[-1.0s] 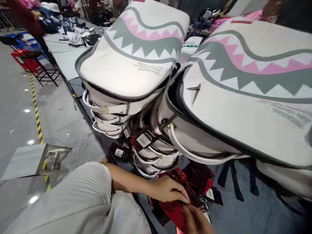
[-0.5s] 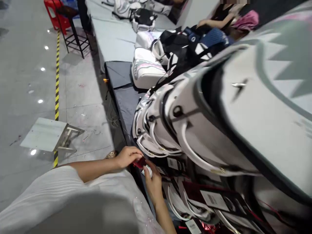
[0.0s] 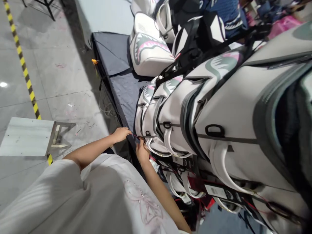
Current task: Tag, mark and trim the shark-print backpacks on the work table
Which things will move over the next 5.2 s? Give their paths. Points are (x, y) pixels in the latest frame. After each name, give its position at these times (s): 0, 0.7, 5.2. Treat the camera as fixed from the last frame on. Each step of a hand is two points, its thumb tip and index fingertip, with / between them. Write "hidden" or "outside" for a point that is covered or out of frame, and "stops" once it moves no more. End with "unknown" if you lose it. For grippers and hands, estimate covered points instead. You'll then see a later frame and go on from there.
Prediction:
left hand: (131, 136)/(130, 135) (136, 138)/(135, 136) (143, 145)/(143, 141)

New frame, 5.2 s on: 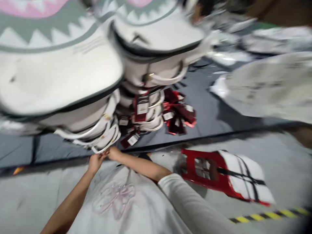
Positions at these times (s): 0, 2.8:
left hand: (108, 154)/(106, 151) (101, 156)/(102, 158)

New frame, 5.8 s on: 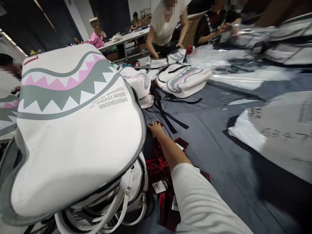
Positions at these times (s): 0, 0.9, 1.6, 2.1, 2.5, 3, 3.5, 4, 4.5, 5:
right hand: (148, 130)/(148, 126) (137, 222)/(139, 209) outside outside outside outside outside outside outside outside

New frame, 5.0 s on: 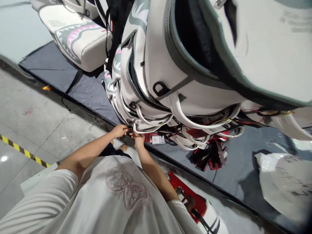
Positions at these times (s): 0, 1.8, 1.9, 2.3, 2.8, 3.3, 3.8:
right hand: (134, 128)/(133, 130) (128, 131)/(130, 134) (129, 130)/(130, 133) (128, 131)/(128, 132) (128, 132)/(127, 133) (128, 131)/(127, 132) (127, 130)/(125, 129)

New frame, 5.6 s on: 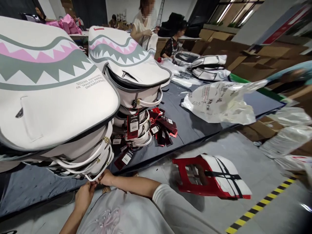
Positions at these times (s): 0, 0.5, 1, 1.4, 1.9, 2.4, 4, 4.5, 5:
dark red hang tag: hidden hidden hidden hidden hidden hidden hidden (62, 219) (74, 196)

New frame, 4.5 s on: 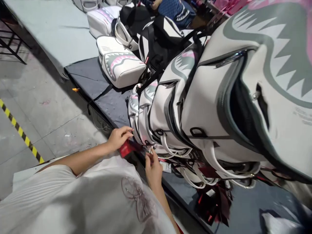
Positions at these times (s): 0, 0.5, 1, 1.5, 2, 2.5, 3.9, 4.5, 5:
dark red hang tag: (128, 149) (134, 144) (139, 149) (129, 145) (135, 149) (139, 151) hidden hidden hidden
left hand: (132, 135)/(135, 134) (134, 138)/(137, 141) (143, 146)/(142, 148) (136, 146)/(142, 141) (140, 144)/(143, 146) (145, 146)/(145, 149) (142, 152)/(142, 149) (142, 149)/(141, 150) (143, 149)/(143, 150)
right hand: (148, 157)/(150, 148) (147, 152)/(148, 147) (150, 150)/(148, 151) (155, 149)/(155, 150) (148, 148)/(144, 147) (149, 148)/(147, 149) (146, 150)/(142, 153) (147, 150)/(143, 152) (148, 149)/(146, 152)

